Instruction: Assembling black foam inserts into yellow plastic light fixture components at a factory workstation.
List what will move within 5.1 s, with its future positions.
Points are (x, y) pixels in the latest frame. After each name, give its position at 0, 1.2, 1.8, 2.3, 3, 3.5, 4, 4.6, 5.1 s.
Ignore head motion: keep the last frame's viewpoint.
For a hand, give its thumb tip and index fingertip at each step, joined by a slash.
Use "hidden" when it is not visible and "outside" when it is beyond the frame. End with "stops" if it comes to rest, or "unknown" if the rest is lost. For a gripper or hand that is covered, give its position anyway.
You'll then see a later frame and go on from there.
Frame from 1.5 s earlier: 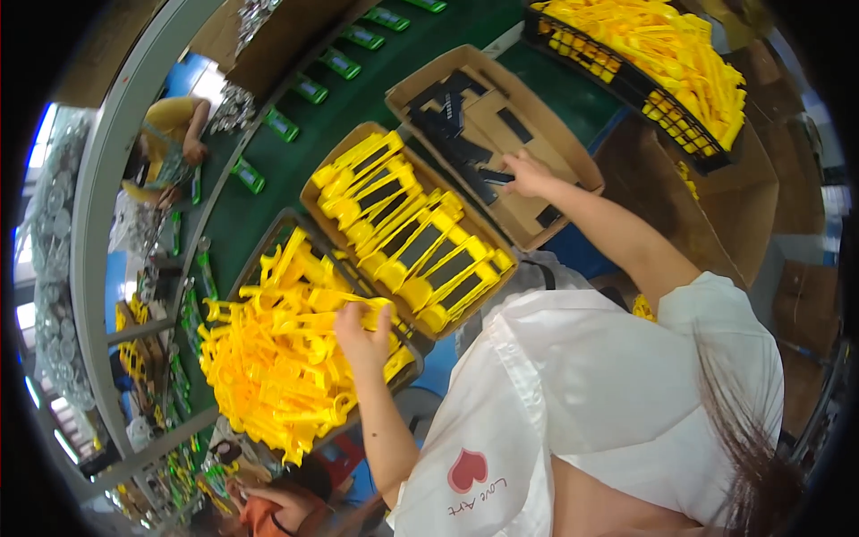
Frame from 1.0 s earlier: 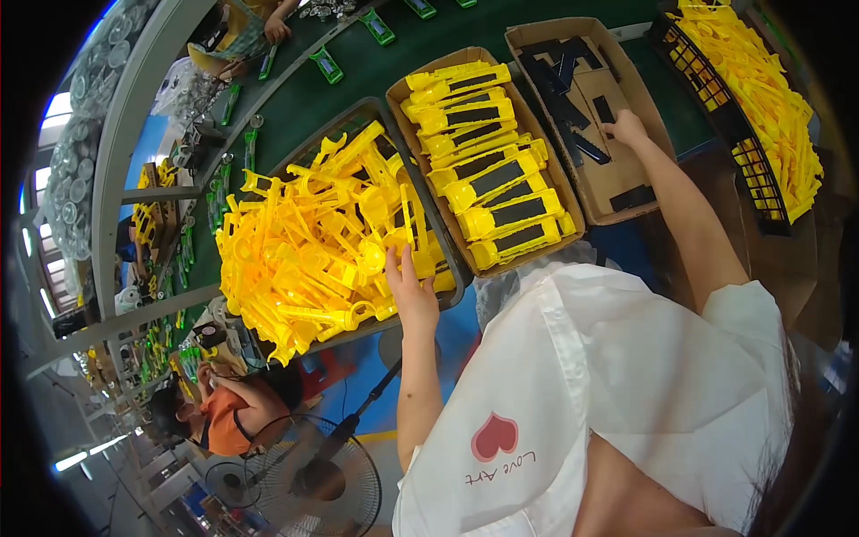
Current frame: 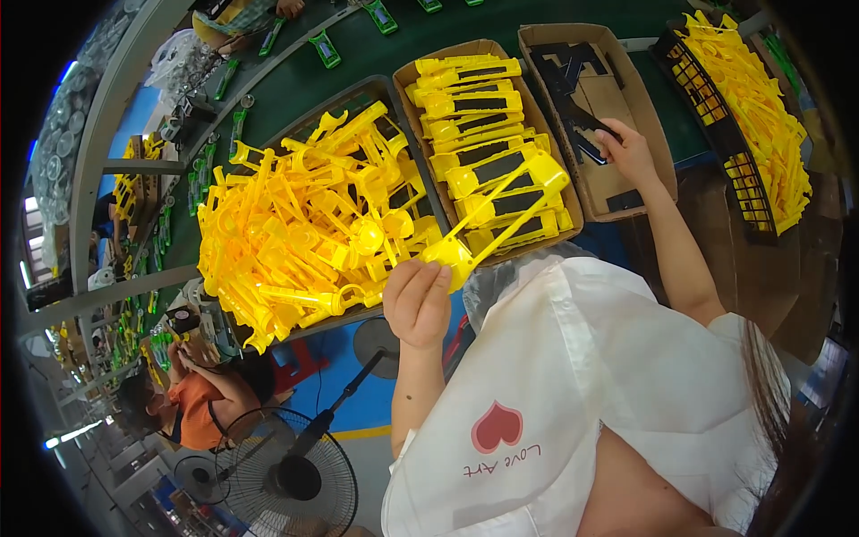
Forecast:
yellow plastic fixture frame: (499, 215) (517, 223) (513, 219) (520, 202) (534, 180) (466, 99) (490, 126) stops
black rectangular insert: (595, 125) (526, 216) (520, 215) (522, 206) (541, 180) (475, 96) (499, 126) stops
left hand: (440, 270)/(442, 270) (475, 234)/(482, 227) (481, 233)/(484, 225) (514, 221)/(489, 224) (530, 179)/(512, 182) (487, 118)/(466, 93) (388, 227)/(356, 206) (289, 246)/(249, 270) (363, 206)/(349, 196)
right hand: (598, 134)/(594, 126) (545, 209)/(554, 208) (536, 210)/(556, 188) (534, 200)/(548, 184) (538, 184)/(555, 169) (577, 163)/(588, 150) (591, 151)/(601, 143) (603, 151)/(607, 143) (602, 149)/(606, 139)

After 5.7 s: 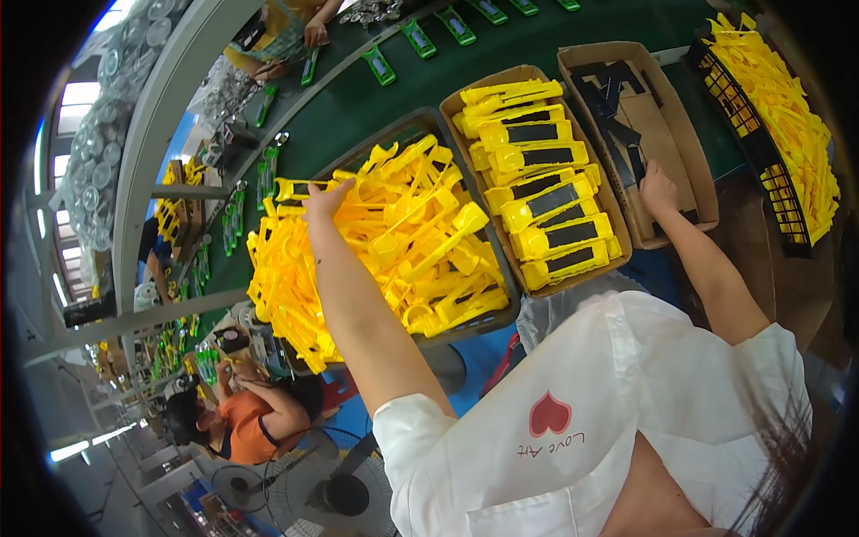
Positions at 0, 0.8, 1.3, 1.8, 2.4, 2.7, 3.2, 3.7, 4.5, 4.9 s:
yellow plastic fixture frame: hidden hidden hidden hidden (409, 195) (372, 239) (455, 278) (546, 267) (488, 224) (506, 217)
black rectangular insert: (636, 164) (634, 162) (633, 163) (632, 166) (632, 147) (641, 146) (659, 144) (602, 206) (575, 201) (554, 235)
left hand: (343, 187)/(307, 191) (455, 242)/(440, 216) (438, 262)/(426, 251) (415, 247)/(402, 237) (389, 251)/(369, 236) (337, 265)/(331, 247) (416, 313)/(400, 314) (508, 293)/(485, 289) (493, 268)/(517, 254) (508, 261)/(516, 236)
right hand: (642, 176)/(645, 164) (642, 175)/(645, 163) (642, 174)/(645, 165) (635, 169)/(640, 163) (631, 161)/(640, 155) (640, 152)/(641, 149) (658, 155)/(662, 154) (607, 219)/(583, 197) (571, 217)/(559, 208) (564, 228)/(554, 215)

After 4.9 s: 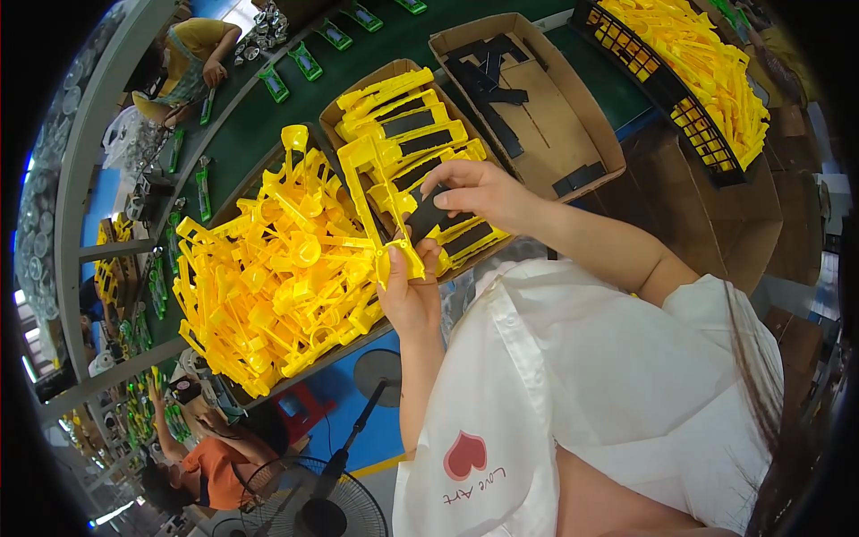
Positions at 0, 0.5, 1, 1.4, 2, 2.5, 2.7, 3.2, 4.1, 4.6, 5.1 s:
yellow plastic fixture frame: (380, 208) (383, 207) (434, 239) (447, 217) (442, 205) (448, 207) (456, 206) (458, 215) stops
black rectangular insert: (427, 213) (432, 219) (441, 232) (446, 222) (443, 204) (451, 206) (456, 211) (463, 213) stops
left hand: (389, 250)/(396, 225) (388, 253)/(395, 227) (409, 260)/(410, 253) (427, 240)/(417, 234) (422, 235)/(421, 226) (432, 235)/(427, 225) (444, 235)/(427, 231) (437, 239)/(436, 229) (434, 237)/(437, 227) (433, 242)/(437, 236) (440, 239)/(441, 231)
right hand: (440, 205)/(428, 195) (448, 204)/(450, 206) (461, 220)/(478, 220) (464, 204)/(475, 203) (459, 186)/(471, 185) (464, 186)/(467, 175) (468, 192)/(458, 175) (481, 197)/(486, 178) (479, 198)/(486, 197) (482, 204)/(492, 207) (483, 208)/(496, 204)

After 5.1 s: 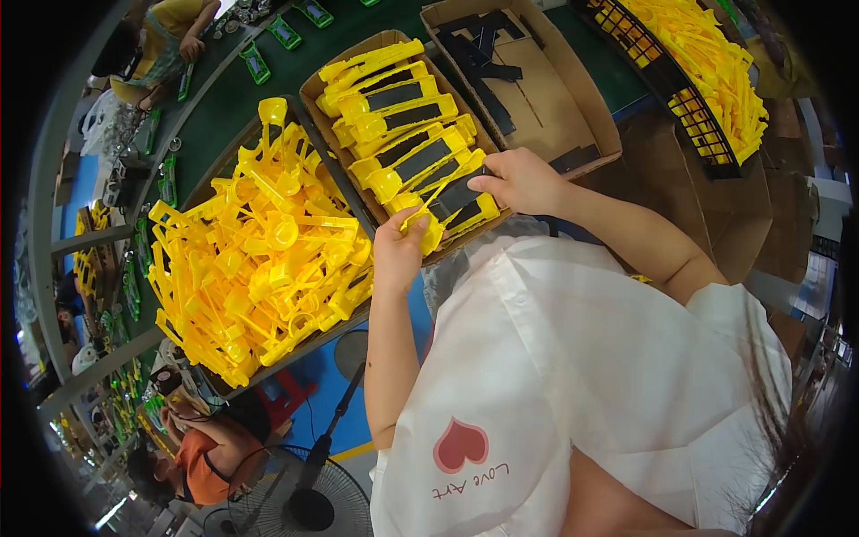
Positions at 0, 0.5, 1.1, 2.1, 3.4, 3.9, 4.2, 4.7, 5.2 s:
yellow plastic fixture frame: (448, 199) (458, 203) (483, 184) (471, 175) (414, 110) (414, 110) hidden hidden hidden
black rectangular insert: (456, 195) (463, 202) (489, 188) (474, 159) (419, 110) (419, 110) hidden hidden hidden
yellow plastic fixture frame: hidden hidden hidden hidden (250, 284) (359, 188) (394, 195) (434, 199) (425, 181)
black rectangular insert: (494, 107) (494, 107) (494, 107) (494, 107) (510, 115) (514, 114) (524, 132) (497, 135) (517, 144)
left hand: (426, 218)/(427, 210) (433, 221)/(439, 210) (477, 201)/(462, 199) (461, 146)/(484, 168) (231, 296)/(237, 304) (371, 242)/(376, 260) (397, 258)/(421, 288) (395, 252)/(416, 286) (397, 224)/(412, 214)
right hand: (473, 187)/(487, 183) (484, 178)/(508, 151) (497, 193)/(508, 168) (512, 150)/(514, 149) (512, 123)/(507, 129) (498, 124)/(492, 118) (514, 130)/(510, 126) (488, 125)/(467, 126) (521, 136)/(502, 136)

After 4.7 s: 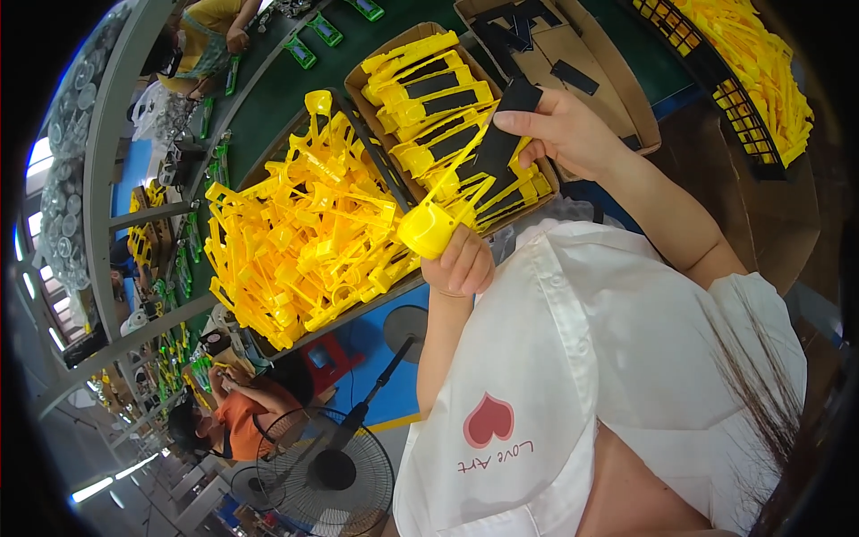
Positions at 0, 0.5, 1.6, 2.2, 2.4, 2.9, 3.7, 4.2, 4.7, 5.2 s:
yellow plastic fixture frame: (463, 185) (458, 168) (472, 197) (488, 178) (498, 166) (430, 101) (439, 120) (439, 120) (439, 120) hidden
black rectangular insert: (506, 128) (528, 135) (485, 189) (493, 181) (503, 169) (438, 100) hidden hidden hidden hidden
black rectangular insert: hidden hidden (548, 103) (548, 103) (548, 103) (548, 103) (535, 90) (541, 108) (541, 113) (552, 120)
left hand: (422, 234)/(440, 265) (429, 208)/(445, 199) (447, 211)/(452, 203) (484, 193)/(463, 203) (497, 171)/(478, 186) (441, 106)/(419, 84) (319, 208)/(321, 184) (281, 196)/(279, 183) (324, 198)/(319, 176) (346, 205)/(355, 203)
right hand: (501, 118)/(487, 118) (535, 127)/(519, 127) (496, 176)/(509, 176) (507, 173)/(517, 155) (503, 176)/(519, 149) (567, 91)/(577, 82) (537, 91)/(539, 81) (539, 104)/(539, 99) (541, 110)/(542, 107) (556, 112)/(558, 111)

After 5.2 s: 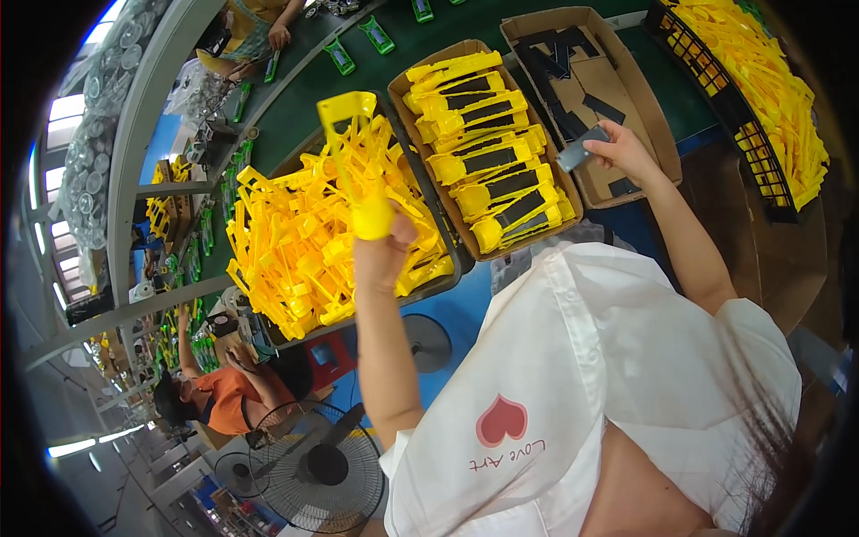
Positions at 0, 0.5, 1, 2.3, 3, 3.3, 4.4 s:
yellow plastic fixture frame: (358, 164) (495, 167) (510, 185) (532, 189) (533, 202) (533, 188) (475, 130)
black rectangular insert: (582, 149) (566, 164) (540, 187) (537, 182) (534, 203) (537, 194) (472, 130)
left hand: (380, 206)/(389, 206) (474, 209)/(478, 209) (483, 209)/(485, 197) (503, 209)/(506, 202) (517, 220)/(503, 213) (532, 195)/(511, 206) (389, 143)/(374, 130)
right hand: (586, 142)/(588, 140) (584, 152)/(586, 156) (561, 179)/(570, 182) (540, 211)/(524, 199) (552, 191)/(560, 179) (539, 189)/(554, 180) (601, 107)/(613, 103)

